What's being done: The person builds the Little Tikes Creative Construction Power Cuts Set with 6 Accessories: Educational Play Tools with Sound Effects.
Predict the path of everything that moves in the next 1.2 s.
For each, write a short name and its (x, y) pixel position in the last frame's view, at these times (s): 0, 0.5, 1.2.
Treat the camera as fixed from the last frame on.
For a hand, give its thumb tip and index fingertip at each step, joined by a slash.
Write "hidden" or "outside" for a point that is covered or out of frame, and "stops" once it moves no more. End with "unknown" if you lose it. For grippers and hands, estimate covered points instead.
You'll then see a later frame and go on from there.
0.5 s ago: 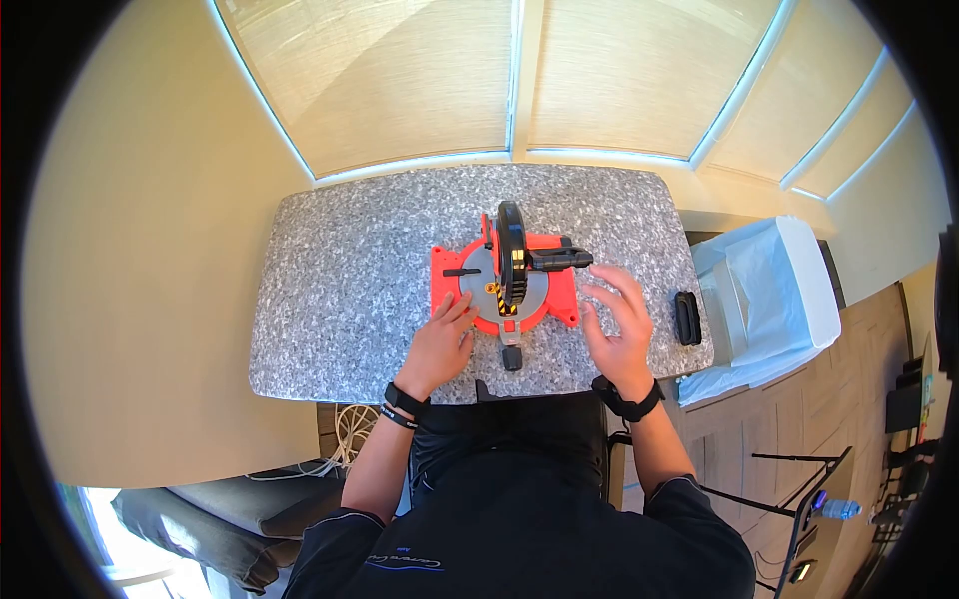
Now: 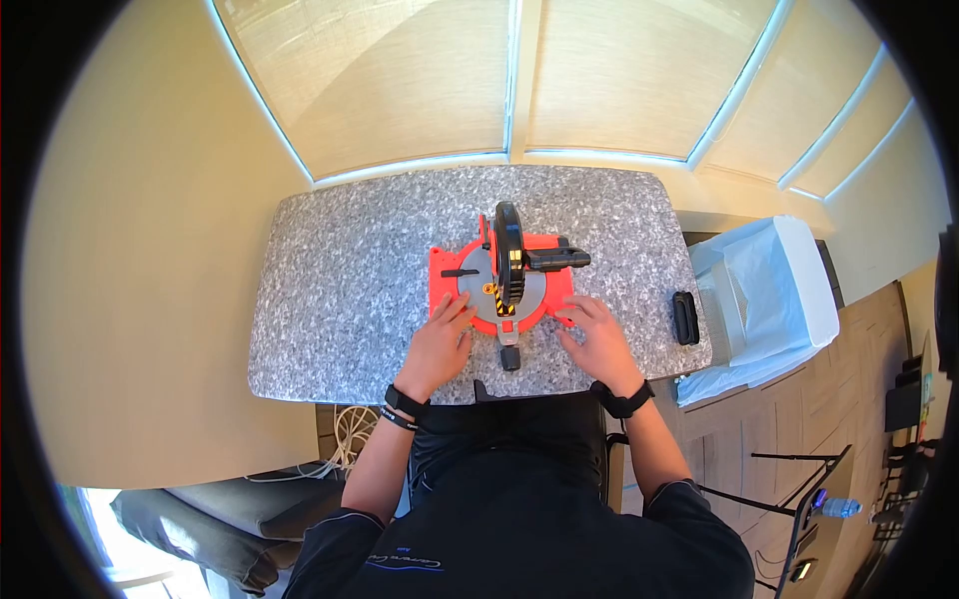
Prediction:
left hand: (465, 332)/(473, 307) (451, 335)/(456, 313) (446, 385)/(453, 363)
right hand: (562, 329)/(562, 311) (598, 322)/(603, 302) (675, 335)/(683, 331)

